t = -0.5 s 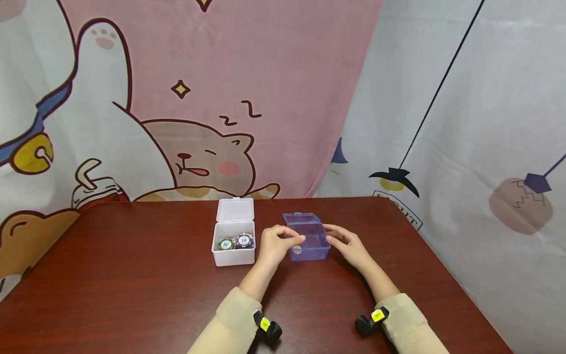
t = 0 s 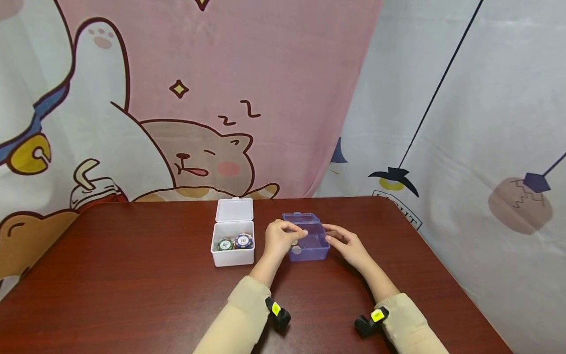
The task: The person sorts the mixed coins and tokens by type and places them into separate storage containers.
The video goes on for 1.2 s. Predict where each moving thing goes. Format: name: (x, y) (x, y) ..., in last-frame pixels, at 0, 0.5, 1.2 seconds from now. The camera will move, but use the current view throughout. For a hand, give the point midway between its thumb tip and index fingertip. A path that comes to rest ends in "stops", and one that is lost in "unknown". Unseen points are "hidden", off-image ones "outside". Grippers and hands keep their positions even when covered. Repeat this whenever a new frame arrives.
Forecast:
silver coin: (305, 232) (306, 235) (302, 243)

